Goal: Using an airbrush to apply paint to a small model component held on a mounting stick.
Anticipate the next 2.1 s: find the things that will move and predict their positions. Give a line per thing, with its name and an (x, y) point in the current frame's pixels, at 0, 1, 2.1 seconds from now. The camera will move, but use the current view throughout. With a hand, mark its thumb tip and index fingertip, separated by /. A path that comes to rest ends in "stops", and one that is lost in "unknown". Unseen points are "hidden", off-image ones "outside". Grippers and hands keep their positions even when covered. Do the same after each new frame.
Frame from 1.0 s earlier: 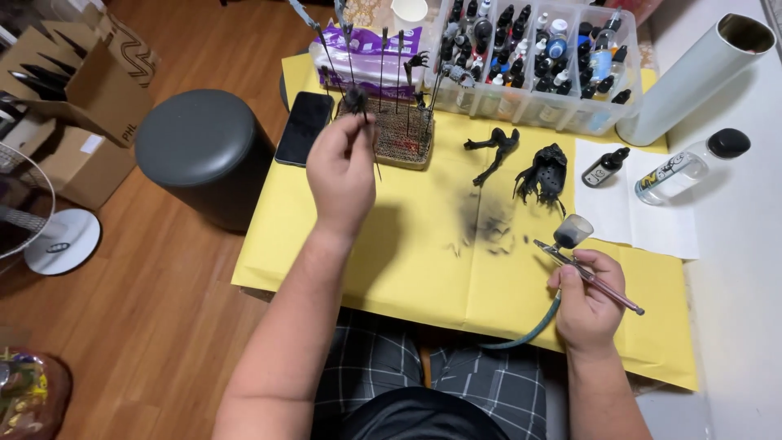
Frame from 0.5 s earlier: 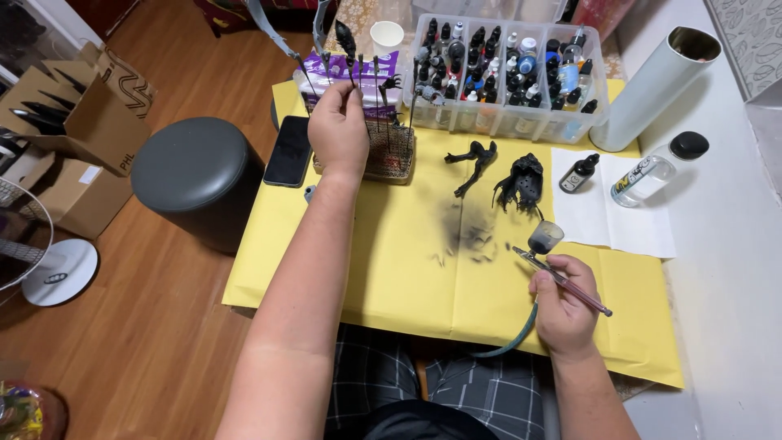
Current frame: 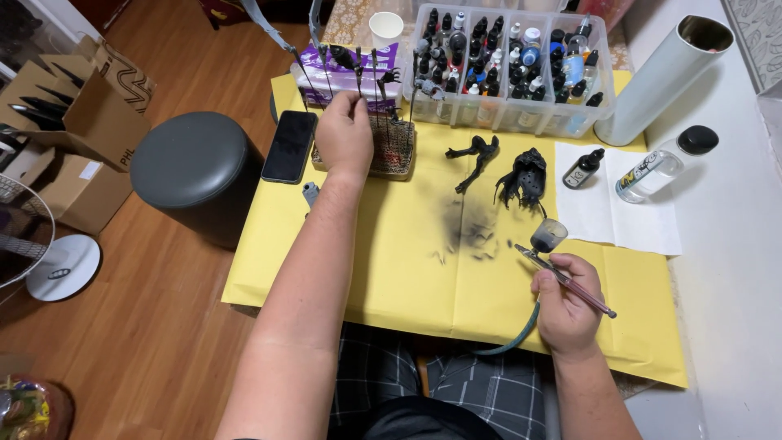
airbrush with paint cup and hose: (560, 271) (561, 274) (532, 296)
left hand: (362, 101)/(363, 99) (451, 158)/(416, 126) (423, 110)/(429, 103)
right hand: (545, 268)/(551, 257) (548, 270)/(554, 258) (519, 292)/(509, 296)

